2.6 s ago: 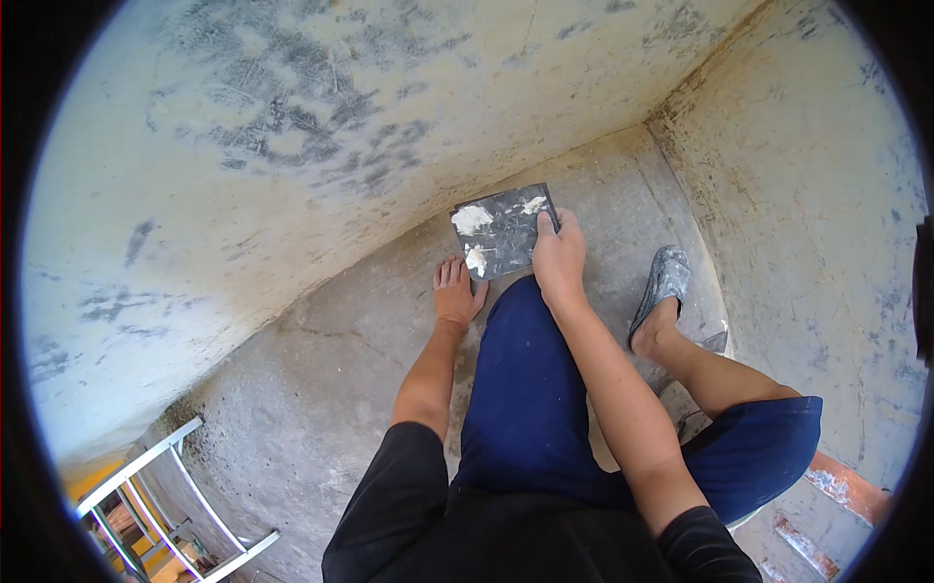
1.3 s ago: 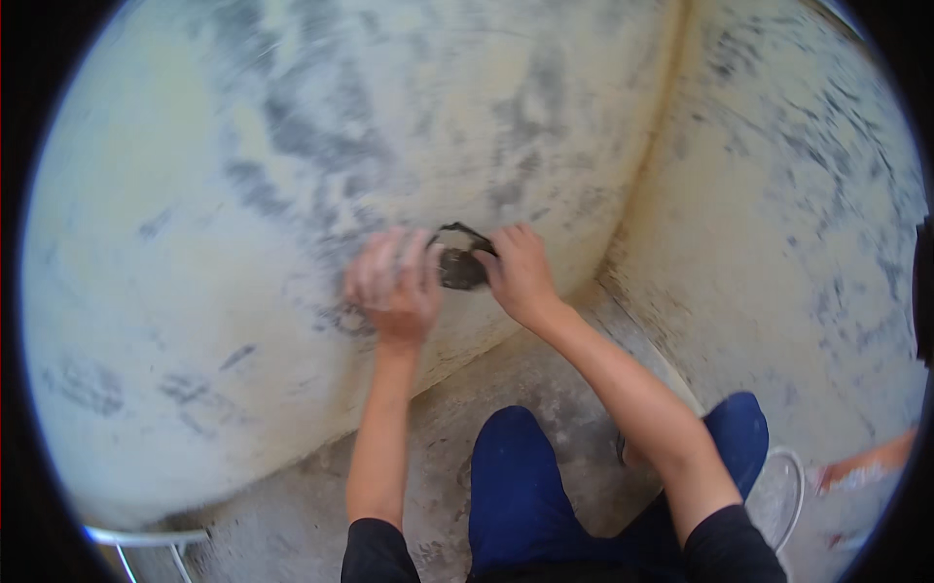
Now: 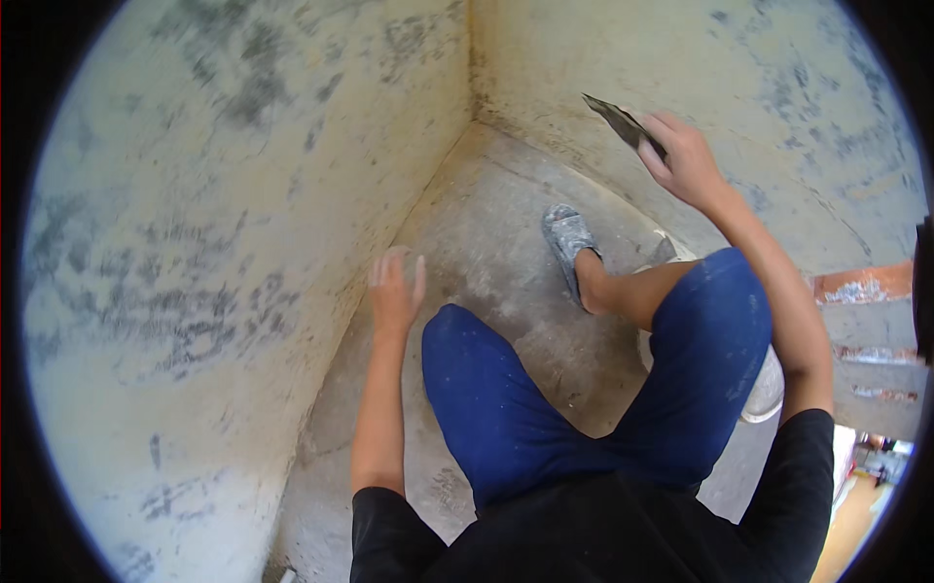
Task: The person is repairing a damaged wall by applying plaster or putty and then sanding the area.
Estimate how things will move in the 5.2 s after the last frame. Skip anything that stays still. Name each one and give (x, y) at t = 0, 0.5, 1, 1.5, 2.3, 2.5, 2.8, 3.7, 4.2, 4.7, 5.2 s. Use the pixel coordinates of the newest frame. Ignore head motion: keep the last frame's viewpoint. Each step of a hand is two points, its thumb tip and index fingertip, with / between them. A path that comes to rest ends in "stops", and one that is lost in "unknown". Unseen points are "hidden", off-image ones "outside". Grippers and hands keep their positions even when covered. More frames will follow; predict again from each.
plaster-stained folded sandpaper: (622, 124) (415, 125) (436, 179) (452, 139) (492, 145) (495, 145) (494, 180) (514, 175) (517, 178) (488, 180) (484, 181)
left hand: (419, 264)/(404, 252) (421, 356)/(403, 346) (432, 352)/(418, 333) (433, 358)/(418, 339) (413, 364)/(403, 351) (408, 354)/(399, 342) (409, 339)/(403, 327) (514, 176)/(514, 166) (513, 178)/(514, 166) (451, 173)/(475, 160) (440, 166)/(470, 158)
right hand: (646, 143)/(635, 123) (464, 128)/(408, 117) (459, 193)/(436, 192) (474, 136)/(477, 133) (490, 133)/(493, 134) (490, 134)/(489, 136) (503, 171)/(504, 167) (563, 172)/(586, 180) (510, 161)/(522, 139) (477, 155)/(484, 140) (482, 159)/(494, 144)

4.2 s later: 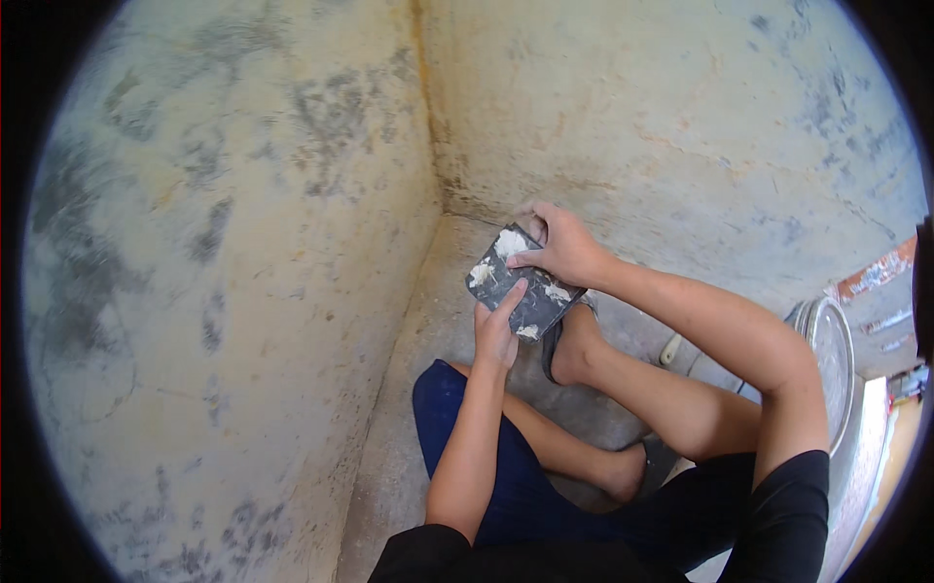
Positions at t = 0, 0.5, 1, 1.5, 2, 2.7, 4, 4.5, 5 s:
plaster-stained folded sandpaper: (524, 281) (486, 291) (482, 293) (468, 290) (492, 314) (418, 297) (348, 310) (403, 317) (364, 320)
left hand: (520, 283)/(515, 264) (437, 291)/(463, 266) (421, 285)/(458, 266) (412, 287)/(436, 267) (444, 291)/(464, 284) (435, 328)/(435, 332) (291, 397)/(276, 374) (295, 396)/(283, 376) (300, 397)/(294, 373)
right hand: (512, 262)/(520, 228) (467, 261)/(471, 239) (474, 265)/(484, 241) (464, 256)/(465, 226) (488, 289)/(497, 264) (441, 268)/(435, 258) (331, 338)/(342, 294) (403, 291)/(387, 282) (359, 315)/(367, 294)

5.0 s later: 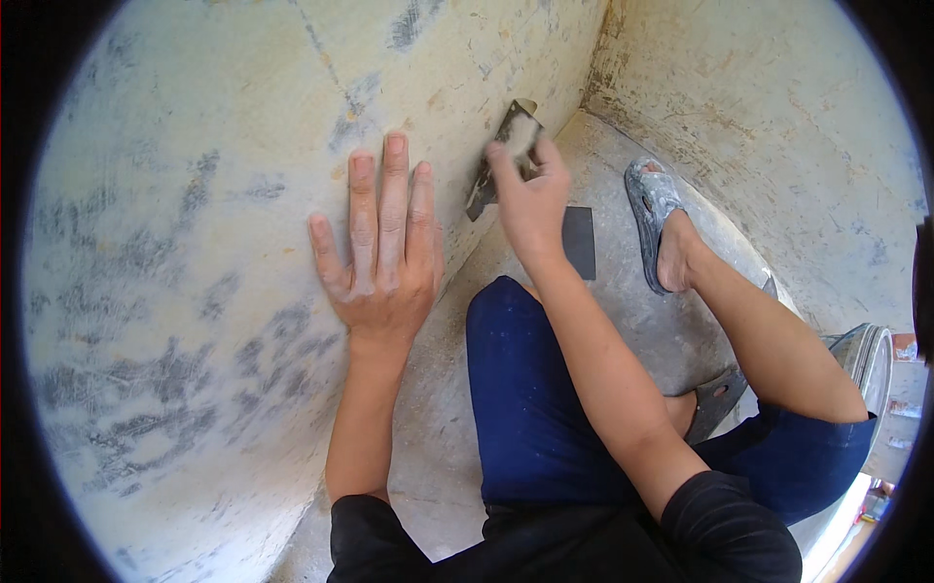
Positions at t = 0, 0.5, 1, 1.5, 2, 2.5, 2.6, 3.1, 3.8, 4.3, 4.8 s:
plaster-stained folded sandpaper: (502, 156) (509, 141) (484, 156) (505, 132) (528, 125) (492, 142) (534, 114) (528, 109) (495, 134) (515, 124) (518, 108)
right hand: (501, 148)/(513, 133) (492, 174)/(492, 125) (490, 177)/(491, 121) (492, 164)/(496, 111) (507, 161)/(516, 109) (495, 161)/(503, 116) (504, 150)/(518, 101) (510, 136)/(524, 90) (485, 164)/(496, 113) (500, 160)/(511, 113) (491, 143)/(502, 94)

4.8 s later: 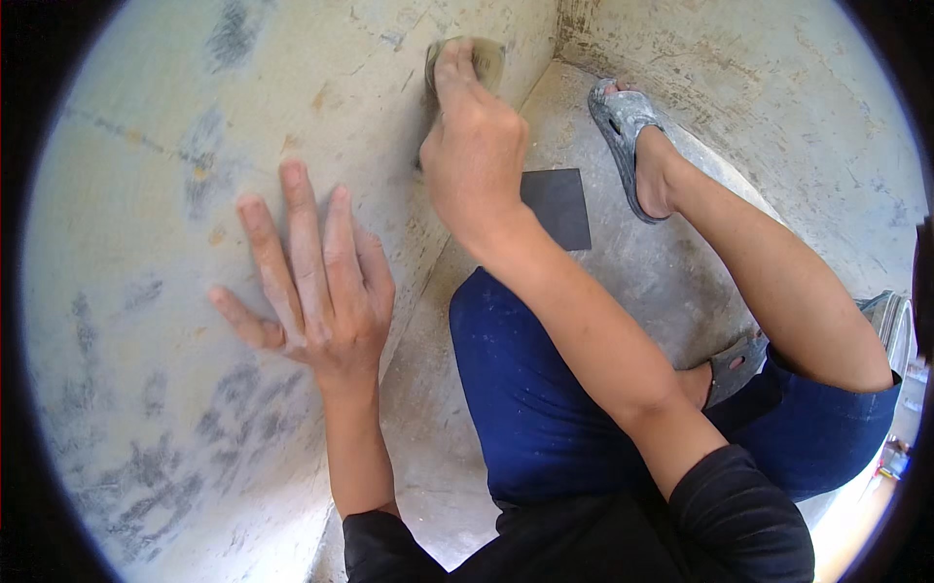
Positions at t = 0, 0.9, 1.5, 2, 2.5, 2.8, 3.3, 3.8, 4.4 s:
plaster-stained folded sandpaper: (464, 76) (416, 110) (419, 79) (486, 21) outside outside outside (415, 18) outside
right hand: (439, 122)/(442, 63) (435, 132)/(407, 70) (440, 97)/(421, 43) (453, 68)/(437, 9) (477, 22)/outside (468, 32)/outside (454, 31)/outside (449, 40)/outside (445, 25)/outside

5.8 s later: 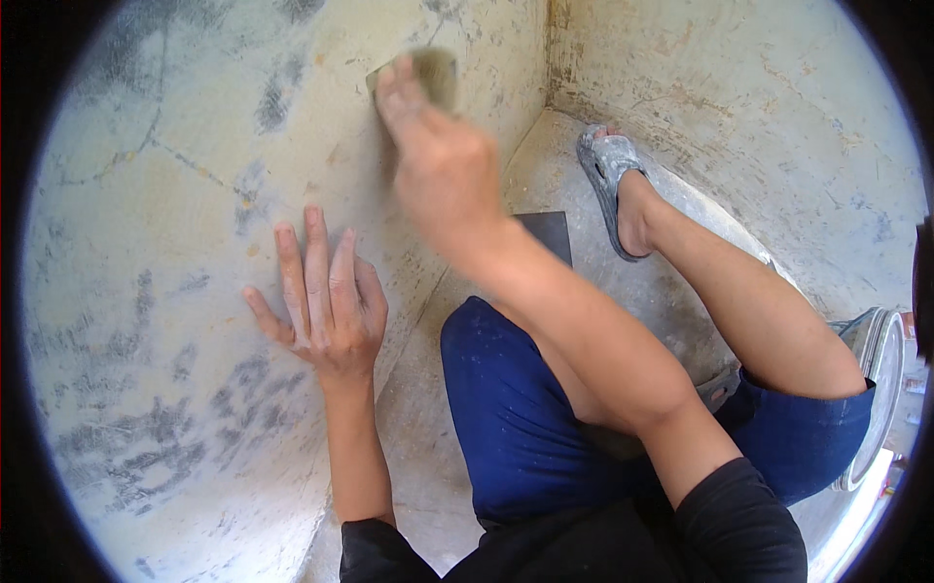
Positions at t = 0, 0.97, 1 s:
plaster-stained folded sandpaper: (413, 87) (486, 158) (499, 160)
left hand: (345, 252)/(352, 240) (314, 310)/(272, 338) (310, 313)/(268, 342)
right hand: (428, 120)/(408, 64) (487, 143)/(495, 118) (499, 148)/(507, 127)

